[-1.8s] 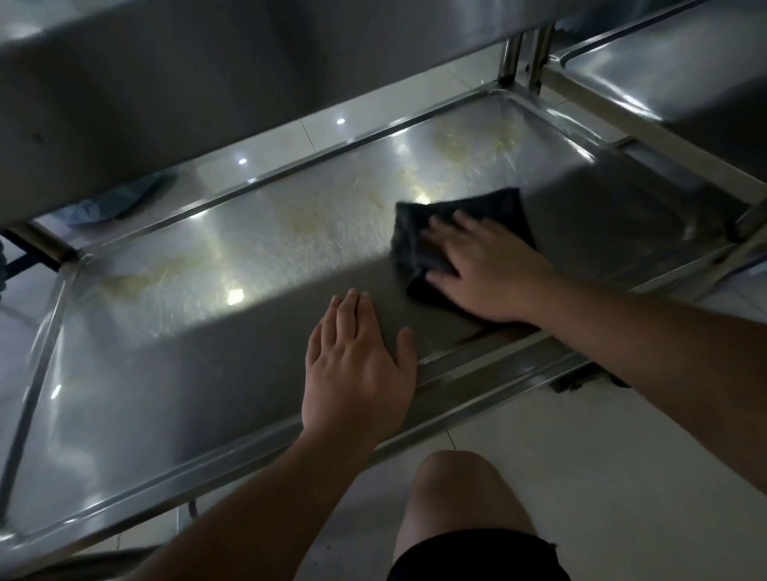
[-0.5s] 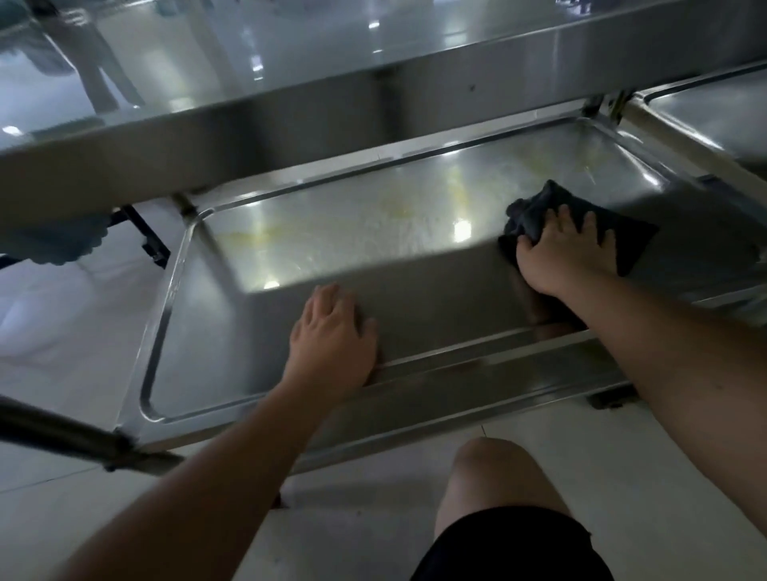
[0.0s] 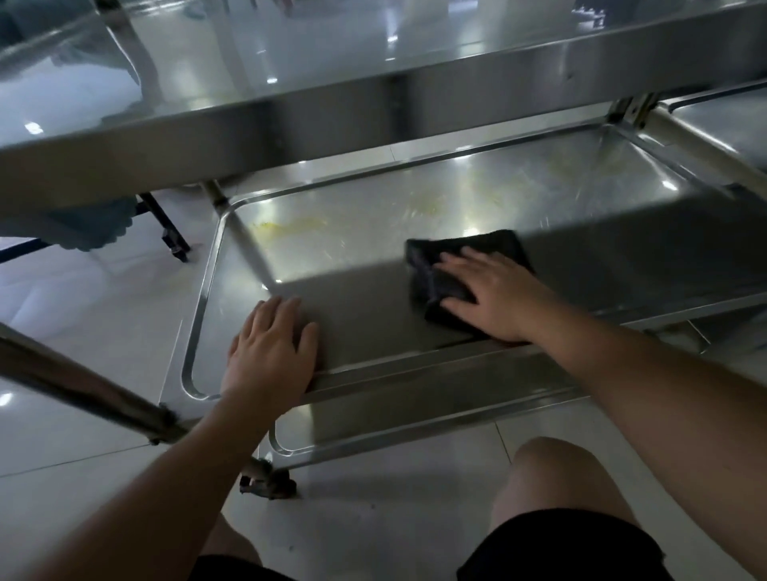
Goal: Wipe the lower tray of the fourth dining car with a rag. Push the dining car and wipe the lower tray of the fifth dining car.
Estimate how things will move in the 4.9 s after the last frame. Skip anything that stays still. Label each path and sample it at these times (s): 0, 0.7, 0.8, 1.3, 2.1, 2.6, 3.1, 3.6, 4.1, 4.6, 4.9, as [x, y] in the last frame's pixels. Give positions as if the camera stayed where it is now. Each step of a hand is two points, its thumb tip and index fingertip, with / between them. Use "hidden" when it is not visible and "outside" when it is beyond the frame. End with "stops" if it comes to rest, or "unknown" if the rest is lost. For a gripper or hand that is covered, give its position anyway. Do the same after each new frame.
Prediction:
dark gray rag: [461, 273] [360, 283] [361, 284] [361, 330] outside hidden hidden outside outside outside outside
left hand: [313, 323]/[296, 296] [306, 321]/[288, 302] [304, 319]/[279, 297] [311, 319]/[283, 293] outside unknown
right hand: [441, 299]/[438, 261] [318, 310]/[337, 266] [313, 317]/[336, 272] [343, 395]/[332, 338] unknown

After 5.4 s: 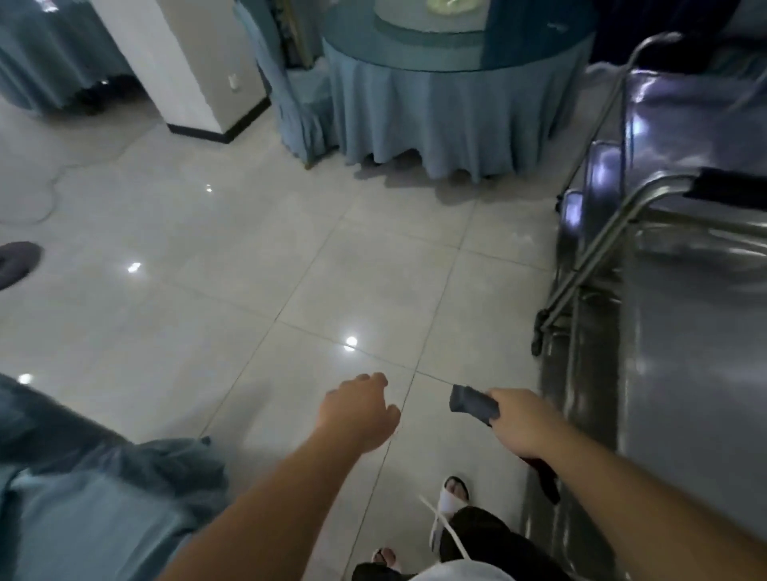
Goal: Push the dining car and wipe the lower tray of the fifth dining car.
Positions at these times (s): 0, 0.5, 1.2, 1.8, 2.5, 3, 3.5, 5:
dark gray rag: [478, 405] [561, 300] [590, 279] [573, 293] [613, 293] [597, 287] [621, 340] [679, 324]
left hand: [394, 402]/[384, 378] [500, 272]/[494, 261] [557, 216]/[560, 217] [549, 247]/[556, 251] [600, 274]/[600, 273] [609, 269]/[605, 274] [604, 270]/[594, 272] [603, 270]/[592, 273]
right hand: [494, 414]/[491, 423] [572, 315]/[570, 317] [583, 289]/[580, 288] [565, 297]/[564, 294] [603, 299]/[619, 295] [589, 284]/[600, 285] [611, 334]/[624, 345] [667, 319]/[681, 324]

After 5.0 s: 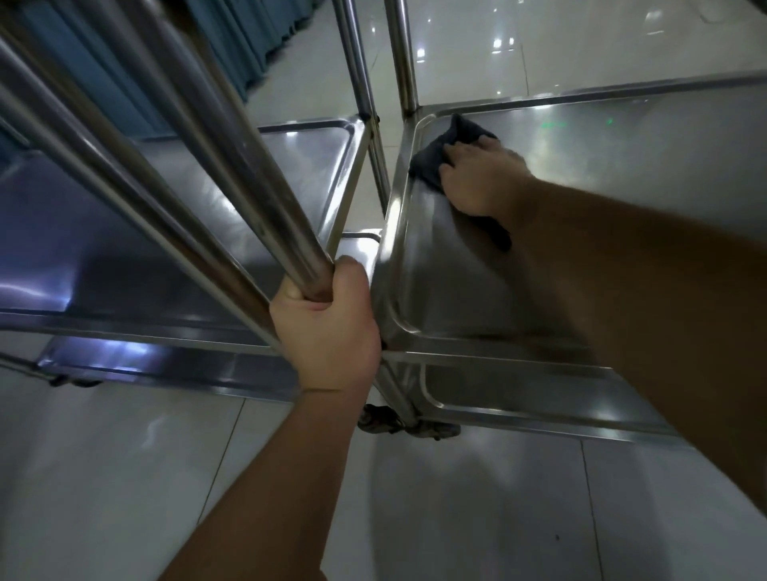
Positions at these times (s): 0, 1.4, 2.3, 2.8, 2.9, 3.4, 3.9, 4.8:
dark gray rag: [451, 156] [438, 299] outside outside outside outside outside outside
left hand: [345, 265]/[339, 307] [345, 263]/[346, 282] [761, 338]/[706, 279] outside outside outside outside outside
right hand: [442, 172]/[442, 160] [442, 335]/[426, 298] outside outside outside outside outside outside

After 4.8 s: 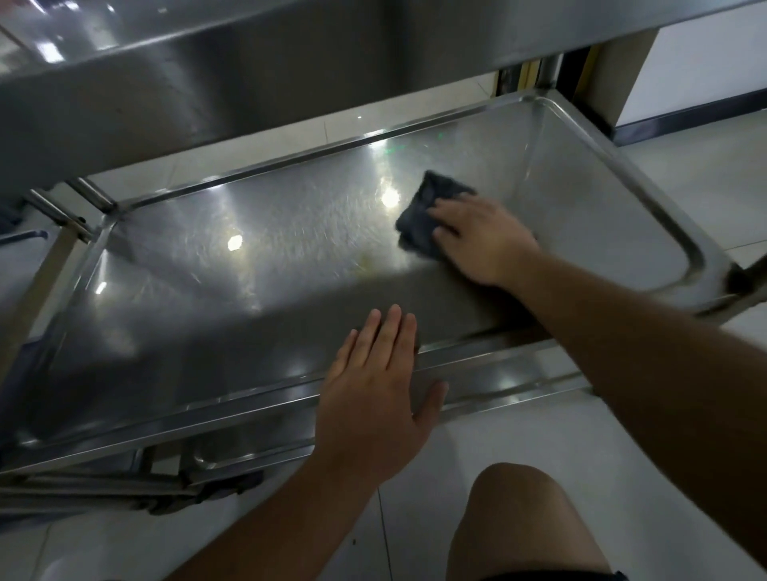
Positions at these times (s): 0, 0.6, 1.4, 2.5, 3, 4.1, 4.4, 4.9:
dark gray rag: [431, 216] [523, 259] [394, 251] [386, 189] [208, 314] [230, 503] [243, 443] [221, 419]
left hand: [438, 378]/[404, 317] [439, 380]/[405, 311] [436, 380]/[403, 309] [176, 343]/[163, 316] [155, 336]/[131, 306] [104, 539]/[118, 487] [137, 525]/[150, 491] [161, 521]/[167, 509]
right hand: [440, 231]/[434, 215] [522, 285]/[524, 258] [411, 266]/[398, 242] [370, 208]/[393, 204] [197, 347]/[216, 307] [213, 512]/[245, 514] [232, 449]/[262, 459] [215, 420]/[231, 434]

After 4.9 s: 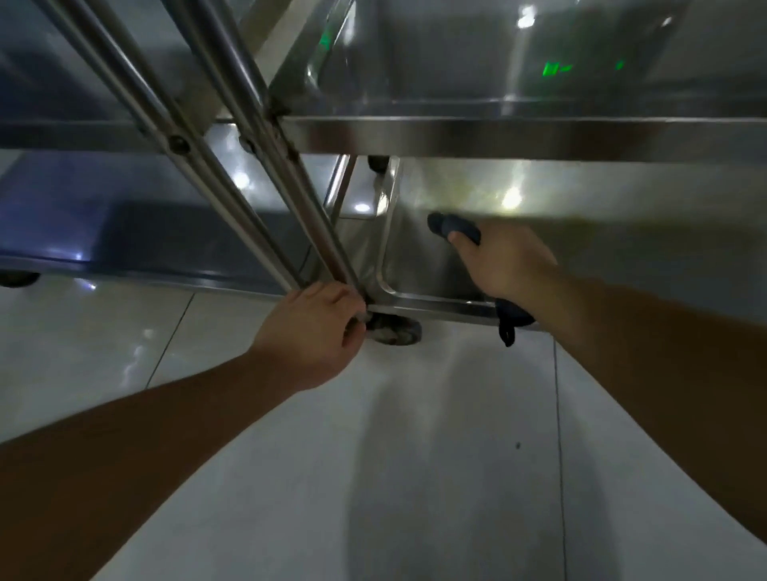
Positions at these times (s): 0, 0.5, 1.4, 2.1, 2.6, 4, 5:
dark gray rag: [460, 230] [412, 220] [468, 279] [534, 198] [387, 181] [519, 289] outside
left hand: [360, 322]/[360, 315] [365, 280]/[352, 268] [360, 259]/[357, 267] [359, 260]/[355, 268] [359, 262]/[353, 273] [440, 326]/[438, 330] outside/[765, 314]
right hand: [452, 228]/[465, 255] [413, 223]/[426, 221] [478, 301]/[464, 284] [517, 210]/[531, 198] [377, 196]/[381, 176] [525, 316]/[508, 289] outside

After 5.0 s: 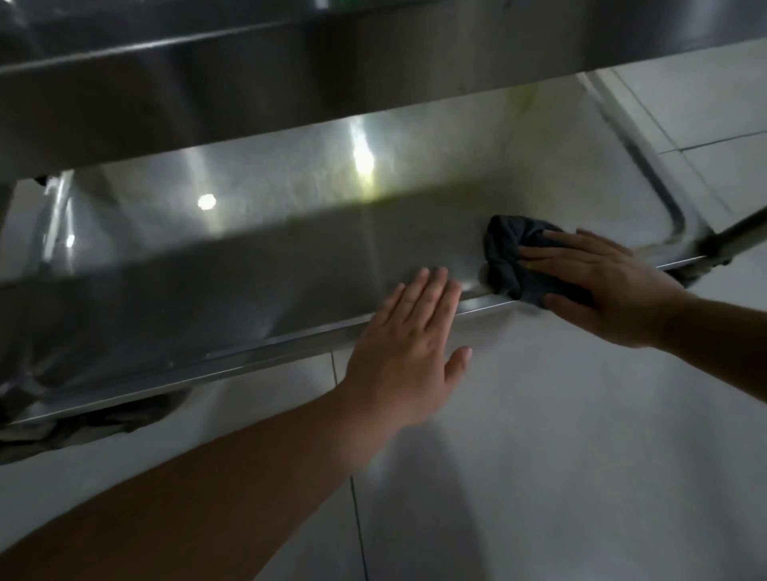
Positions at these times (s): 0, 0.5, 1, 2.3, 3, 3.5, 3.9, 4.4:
dark gray rag: [525, 259] [647, 210] [560, 200] [651, 174] [617, 209] [401, 169] [528, 162] [294, 190]
left hand: [466, 342]/[452, 276] [465, 341]/[445, 278] [462, 344]/[444, 282] [463, 347]/[444, 282] [464, 347]/[446, 284] [428, 316]/[423, 285] [215, 321]/[180, 289] [213, 315]/[184, 279]
right hand: [545, 295]/[524, 258] [626, 222]/[643, 198] [569, 222]/[553, 193] [635, 195]/[652, 166] [608, 224]/[621, 194] [393, 191]/[397, 162] [503, 178]/[530, 161] [296, 208]/[301, 181]

